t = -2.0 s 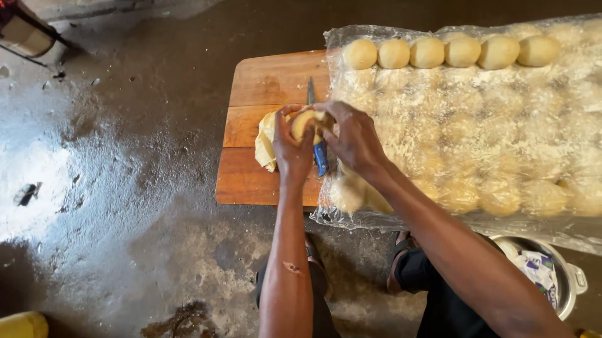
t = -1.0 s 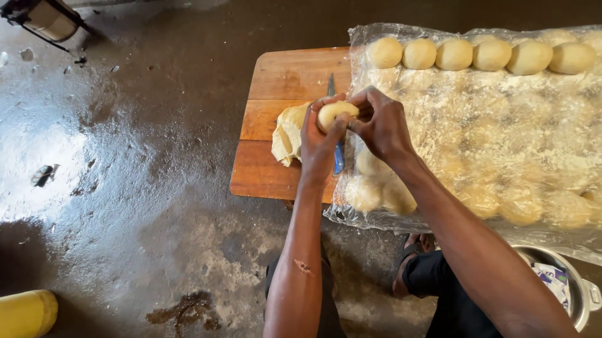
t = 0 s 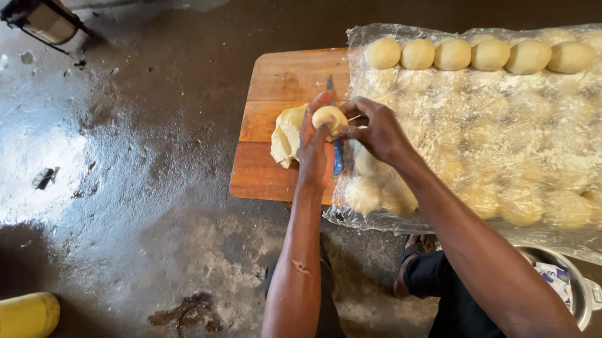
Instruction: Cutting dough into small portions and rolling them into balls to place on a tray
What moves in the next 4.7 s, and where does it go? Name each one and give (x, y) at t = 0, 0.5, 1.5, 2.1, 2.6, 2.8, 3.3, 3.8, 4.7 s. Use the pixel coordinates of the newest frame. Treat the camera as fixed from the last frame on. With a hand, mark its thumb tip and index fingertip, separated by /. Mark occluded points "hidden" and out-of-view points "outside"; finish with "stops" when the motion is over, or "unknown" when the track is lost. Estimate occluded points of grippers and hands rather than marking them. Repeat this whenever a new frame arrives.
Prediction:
round dough ball: (329, 121) (327, 119) (274, 121) (288, 128) (318, 123) (325, 120) (324, 118) (335, 117) (368, 121)
left hand: (334, 119)/(328, 99) (328, 124)/(323, 99) (270, 120)/(260, 111) (289, 122)/(278, 117) (319, 119)/(304, 106) (327, 121)/(320, 100) (328, 118)/(323, 96) (336, 119)/(331, 99) (348, 103)/(358, 94)
right hand: (338, 128)/(344, 111) (337, 129)/(344, 113) (329, 135)/(326, 125) (318, 140)/(318, 137) (334, 120)/(339, 111) (337, 125)/(344, 106) (335, 123)/(342, 105) (342, 123)/(348, 106) (355, 135)/(371, 105)

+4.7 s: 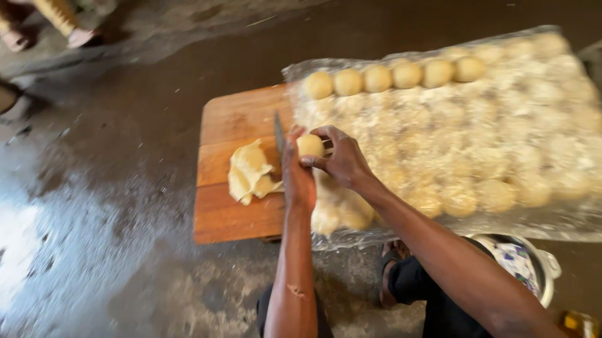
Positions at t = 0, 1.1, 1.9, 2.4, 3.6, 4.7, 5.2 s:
blue-handled knife: (280, 139) (280, 139) (282, 151) (274, 153) (249, 184) stops
ragged lump of dough: (250, 172) (250, 172) (251, 170) (244, 162) stops
round dough ball: (309, 147) (496, 68) (502, 65) stops
round dough ball: hidden hidden hidden hidden (263, 156) (281, 155) (273, 160)
left hand: (289, 134)/(297, 123) (273, 142)/(281, 136) (280, 198)/(239, 185) (244, 178)/(229, 175) (265, 171)/(244, 149) (274, 161)/(267, 137) (283, 163)/(273, 144)
right hand: (303, 161)/(313, 131) (501, 56)/(508, 57) (282, 189)/(291, 167) (284, 179)/(288, 160) (268, 172)/(272, 146) (287, 161)/(291, 141) (284, 173)/(279, 159)

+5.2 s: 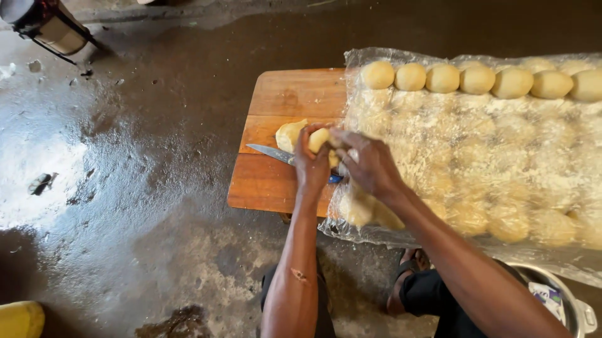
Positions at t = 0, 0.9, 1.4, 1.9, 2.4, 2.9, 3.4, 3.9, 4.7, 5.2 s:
round dough ball: (322, 141) (328, 142) (327, 142) (321, 140) (325, 142) (339, 137) (345, 143) (323, 144) (274, 145) (306, 142)
left hand: (331, 146)/(325, 125) (333, 142)/(333, 122) (328, 143)/(323, 125) (327, 142)/(318, 123) (329, 144)/(324, 129) (344, 139)/(336, 126) (352, 141)/(345, 128) (335, 144)/(327, 130) (276, 144)/(264, 135) (306, 143)/(301, 128)
right hand: (331, 156)/(329, 141) (335, 155)/(339, 143) (336, 151)/(342, 129) (340, 151)/(339, 138) (336, 151)/(339, 142) (343, 149)/(350, 140) (349, 150)/(355, 141) (341, 148)/(342, 139) (311, 162)/(309, 150) (324, 139)/(320, 135)

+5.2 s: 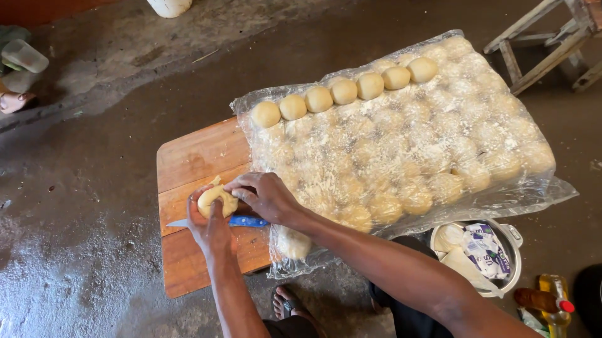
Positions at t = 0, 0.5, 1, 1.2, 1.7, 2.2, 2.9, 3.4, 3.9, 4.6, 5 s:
round dough ball: (216, 201) (234, 191) (239, 188) (243, 191) (246, 186) (243, 187) (229, 201) (237, 201) (244, 201) (256, 200) (260, 197)
left hand: (219, 201)/(208, 189) (232, 191)/(225, 182) (241, 189)/(235, 173) (241, 187)/(234, 176) (245, 184)/(239, 168) (238, 184)/(232, 170) (195, 195)/(217, 185) (207, 190)/(227, 185) (223, 186)/(237, 184) (237, 183)/(249, 182) (245, 179)/(254, 178)
right hand: (232, 192)/(228, 189) (238, 195)/(240, 180) (241, 190)/(245, 176) (248, 191)/(248, 177) (254, 189)/(254, 176) (254, 190)/(253, 172) (274, 152)/(277, 125) (312, 132)/(316, 120) (332, 118)/(332, 112) (384, 101)/(387, 95) (409, 96)/(414, 82)

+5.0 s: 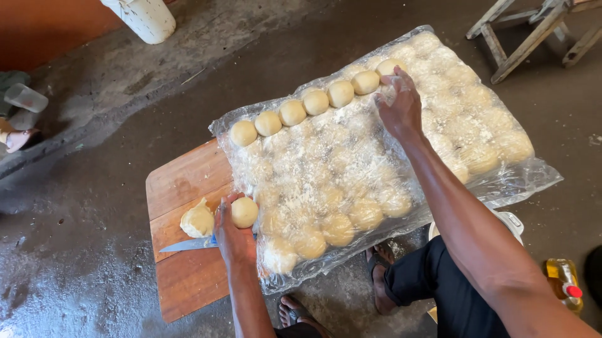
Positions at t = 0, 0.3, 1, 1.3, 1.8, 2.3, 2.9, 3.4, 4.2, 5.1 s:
round dough ball: (244, 212) (256, 200) (426, 46) (412, 52) (412, 54) stops
left hand: (224, 198)/(235, 196) (240, 189)/(246, 184) (261, 175)/(250, 167) (268, 175)/(257, 169) (278, 168)/(268, 161) (283, 97)/(283, 88) (318, 106)/(308, 92) (313, 104)/(307, 90) (338, 115)/(334, 87) (353, 88)/(338, 67)
right hand: (378, 97)/(382, 83) (300, 155)/(297, 146) (416, 53)/(433, 34) (411, 53)/(416, 39) (411, 51)/(417, 40) (308, 151)/(309, 149) (284, 149)/(285, 149) (284, 148)/(285, 148) (309, 117)/(310, 117) (330, 100)/(326, 100)

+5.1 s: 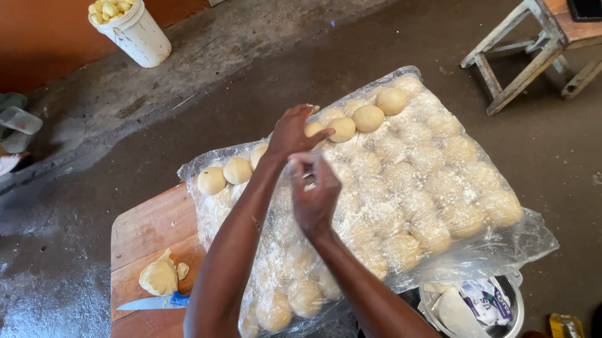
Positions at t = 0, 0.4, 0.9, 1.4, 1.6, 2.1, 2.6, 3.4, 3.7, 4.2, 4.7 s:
round dough ball: (368, 118) (368, 118) (368, 118) (368, 118) (368, 118) (365, 120) (365, 97) (363, 107) (364, 110) (365, 115) hidden
round dough ball: (341, 129) (345, 130) (336, 119) (343, 119) (349, 121) (355, 118) (365, 113) stops
left hand: (332, 136)/(319, 110) (346, 146)/(339, 122) (339, 123)/(330, 105) (335, 123)/(328, 110) (331, 132)/(326, 112) (363, 128)/(355, 111) (366, 109)/(359, 87) (363, 113)/(360, 95) (389, 105)/(381, 89) (393, 100)/(385, 80) (388, 107)/(381, 76)
right hand: (300, 158)/(297, 156) (384, 136)/(381, 135) (385, 134)/(380, 132) (375, 139)/(371, 135) (365, 137)/(363, 137) (404, 133)/(403, 131) (409, 126)/(406, 125) (434, 125)/(430, 122) (441, 125)/(437, 122) stops

